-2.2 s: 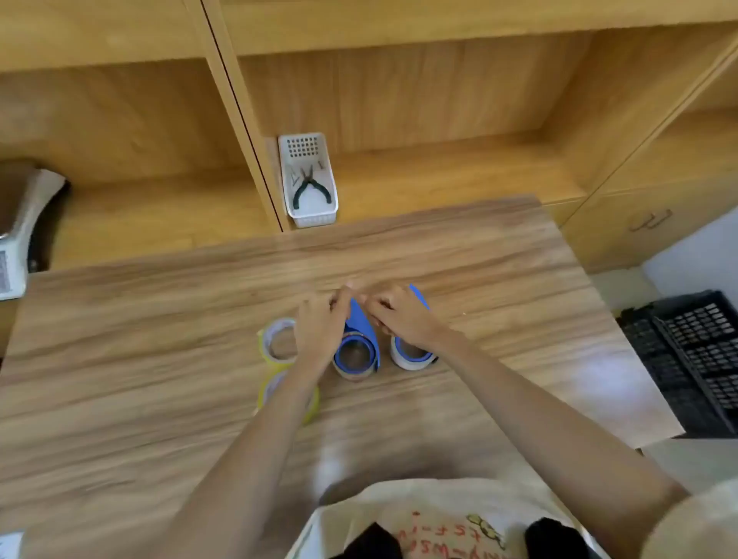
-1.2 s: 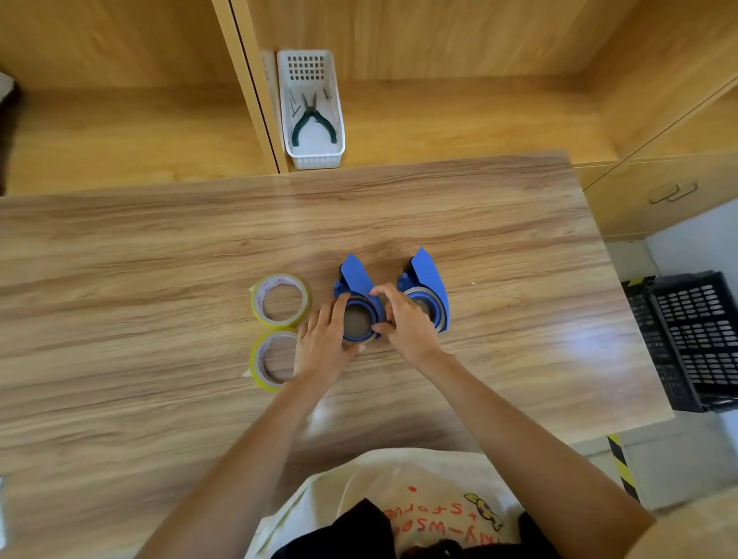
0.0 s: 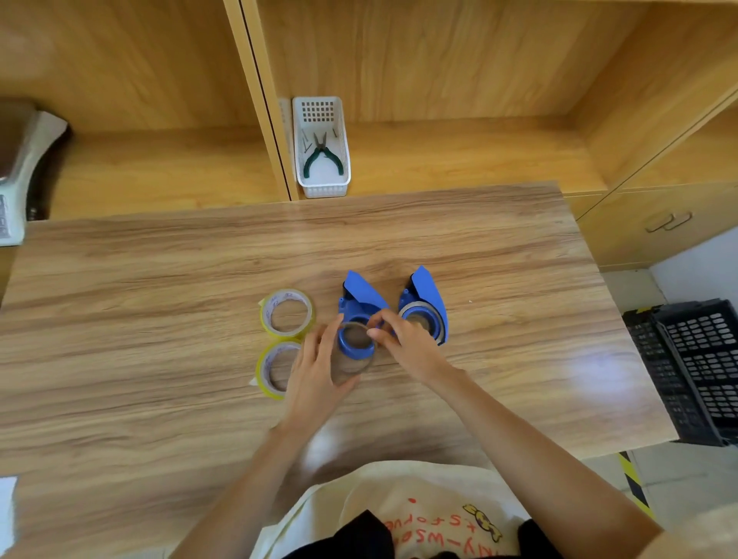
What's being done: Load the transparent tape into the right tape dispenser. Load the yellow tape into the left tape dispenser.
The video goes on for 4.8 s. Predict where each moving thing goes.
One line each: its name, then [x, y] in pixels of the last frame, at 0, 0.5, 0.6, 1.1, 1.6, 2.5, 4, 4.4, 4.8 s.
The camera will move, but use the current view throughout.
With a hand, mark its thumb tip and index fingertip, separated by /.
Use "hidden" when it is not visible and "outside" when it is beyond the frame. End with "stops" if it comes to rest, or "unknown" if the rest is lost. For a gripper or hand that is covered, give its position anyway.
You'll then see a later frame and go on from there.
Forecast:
transparent tape roll: [349, 352] [325, 428] stops
transparent tape roll: [421, 323] [421, 323] [421, 323] [421, 323] [425, 326] [429, 325] [320, 430] stops
left hand: [363, 375]/[338, 317] [342, 460]/[311, 397] [341, 460]/[311, 395] [368, 387]/[358, 343] [440, 348]/[415, 294] [446, 350]/[414, 301] [344, 450]/[308, 400] [277, 417]/[293, 388] [288, 398]/[287, 384]
right hand: [368, 330]/[371, 327] [346, 423]/[326, 395] [345, 421]/[324, 393] [398, 352]/[375, 330] [443, 322]/[454, 311] [463, 309]/[454, 297] [345, 410]/[346, 402] [341, 370]/[305, 361] [328, 363]/[306, 361]

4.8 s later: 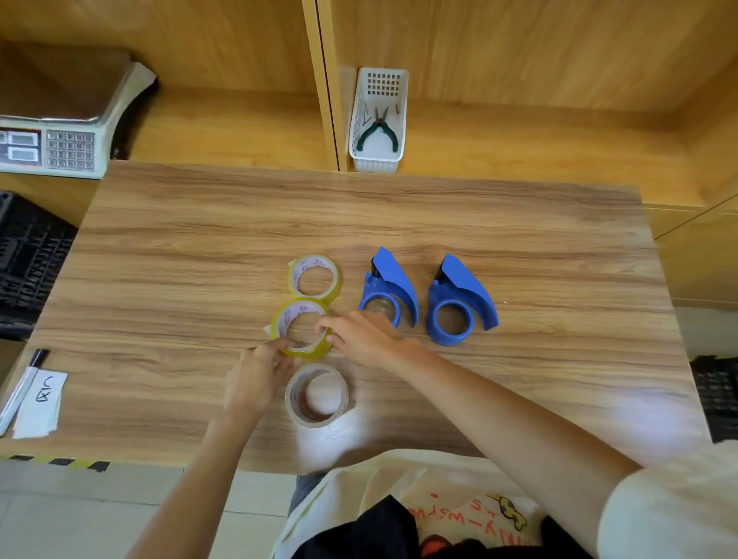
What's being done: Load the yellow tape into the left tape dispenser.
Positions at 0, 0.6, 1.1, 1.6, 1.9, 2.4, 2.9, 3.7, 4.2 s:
yellow tape roll: [302, 327] [380, 299] [382, 308] stops
yellow tape roll: [314, 279] [314, 279] [314, 279] [314, 279] [314, 279] [314, 279] [314, 280] [374, 262] [459, 310]
left hand: [296, 359]/[298, 345] [369, 325]/[364, 306] [371, 335]/[365, 313] [370, 330]/[364, 311] [369, 334]/[368, 302] [370, 332]/[370, 306] [309, 308]/[298, 275] [369, 286]/[367, 269] [456, 331]/[456, 317]
right hand: [339, 332]/[320, 327] [396, 323]/[391, 312] [398, 331]/[394, 324] [402, 330]/[395, 316] [417, 325]/[410, 295] [423, 315]/[417, 305] [354, 295]/[329, 272] [400, 271]/[391, 268] [482, 332]/[478, 324]

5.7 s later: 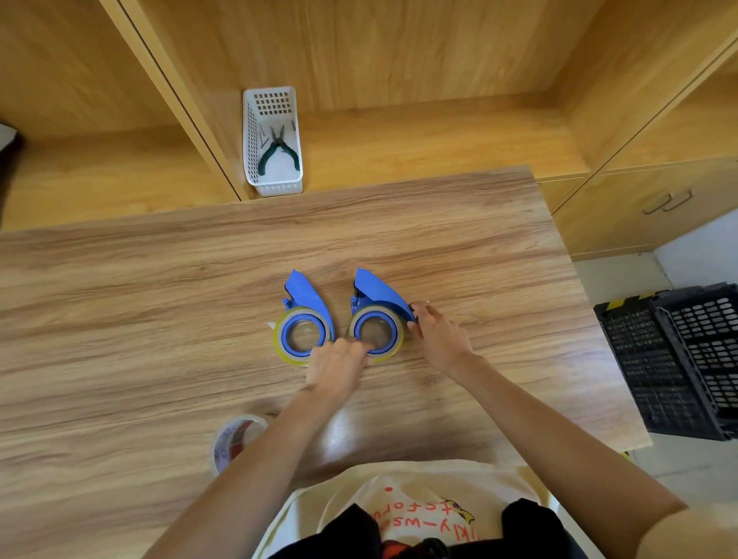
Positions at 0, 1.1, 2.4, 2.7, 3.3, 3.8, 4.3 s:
blue tape dispenser: [306, 307] [301, 305] [324, 311] [327, 313] [316, 317] [317, 317] [325, 325]
blue tape dispenser: [379, 304] [364, 318] stops
yellow tape roll: [303, 335] [300, 337] [317, 355] [320, 363] [316, 368] [323, 368] [331, 373]
left hand: [370, 351]/[371, 338] [283, 344]/[270, 343] [326, 349]/[335, 330] [330, 365]/[336, 357] [325, 341]/[333, 354] [326, 332]/[333, 362] [337, 360]/[345, 368]
right hand: [412, 319]/[412, 308] [312, 321]/[325, 290] [345, 301]/[345, 267] [340, 309]/[344, 268] [328, 329]/[329, 317] [332, 317]/[343, 317] [341, 303]/[339, 300]

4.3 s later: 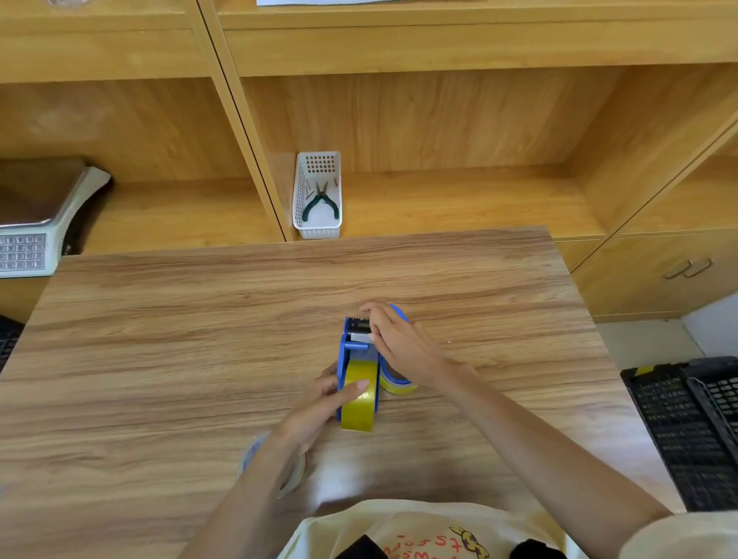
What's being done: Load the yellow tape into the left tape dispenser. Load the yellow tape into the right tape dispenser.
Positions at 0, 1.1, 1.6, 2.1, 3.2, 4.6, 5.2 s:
blue tape dispenser: [357, 349] [365, 354] [368, 355] [368, 354] [364, 355] [323, 338] [322, 337]
yellow tape roll: [360, 394] [363, 399] [364, 399] [361, 400] [356, 400] [313, 363] [312, 363]
left hand: [367, 382]/[373, 391] [378, 365]/[380, 370] [374, 370]/[375, 373] [373, 383]/[374, 383] [360, 373]/[369, 388] [306, 368]/[301, 350] [303, 366]/[299, 344]
right hand: [373, 330]/[371, 328] [377, 319]/[383, 325] [387, 307]/[386, 311] [396, 303]/[393, 305] [383, 332]/[374, 325] [312, 331]/[339, 322] [318, 325]/[336, 324]

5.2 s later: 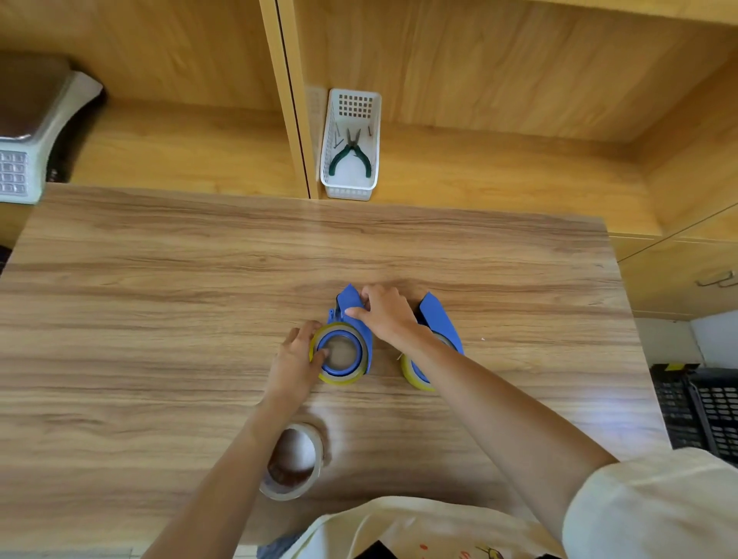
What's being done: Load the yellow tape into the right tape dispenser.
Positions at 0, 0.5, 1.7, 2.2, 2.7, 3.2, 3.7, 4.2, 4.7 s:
blue tape dispenser: [351, 323] [364, 329] [369, 338] stops
blue tape dispenser: [436, 327] [428, 344] [420, 310] [417, 324] [411, 327] [400, 329] [407, 337] [404, 337] [400, 333]
yellow tape roll: [339, 353] [351, 361] [357, 368] stops
yellow tape roll: [421, 367] [427, 362] [403, 341] [398, 358] [398, 366] [386, 371] [393, 375] [388, 376] [390, 370]
left hand: [325, 351]/[322, 325] [346, 355]/[357, 324] [395, 349]/[407, 346] [403, 349]/[412, 343] [412, 340]/[416, 347] [401, 332]/[402, 345] [414, 357]/[426, 373] [415, 357]/[421, 383] [416, 350]/[402, 368]
right hand: [346, 307]/[364, 306] [407, 311]/[396, 296] [430, 340]/[445, 289] [430, 313]/[448, 277] [423, 320]/[433, 277] [409, 336]/[417, 337] [413, 334]/[422, 342] [413, 345]/[419, 344] [417, 337]/[416, 325]

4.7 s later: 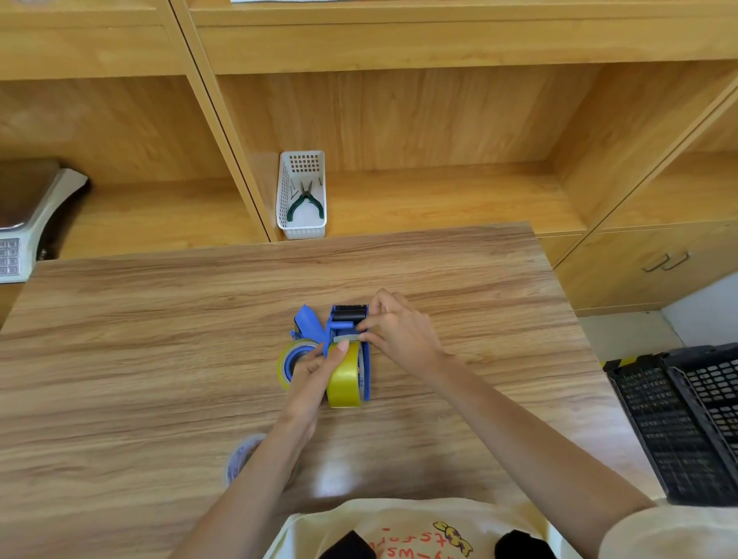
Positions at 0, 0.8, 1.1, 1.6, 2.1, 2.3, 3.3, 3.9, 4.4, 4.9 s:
left hand: [347, 338]/[347, 363] [356, 345]/[366, 354] [360, 360]/[368, 356] [354, 339]/[364, 344] [355, 351]/[361, 346] [357, 356]/[357, 347] [361, 363]/[362, 346] [349, 340]/[355, 337] [348, 334]/[352, 332] [356, 359]/[364, 351]
right hand: [357, 334]/[358, 325] [361, 323]/[366, 330] [366, 316]/[366, 323] [360, 314]/[363, 321] [361, 308]/[361, 317] [360, 306]/[361, 315] [355, 315]/[356, 317] [354, 306]/[356, 309] [345, 308]/[348, 310] [350, 300]/[360, 305]

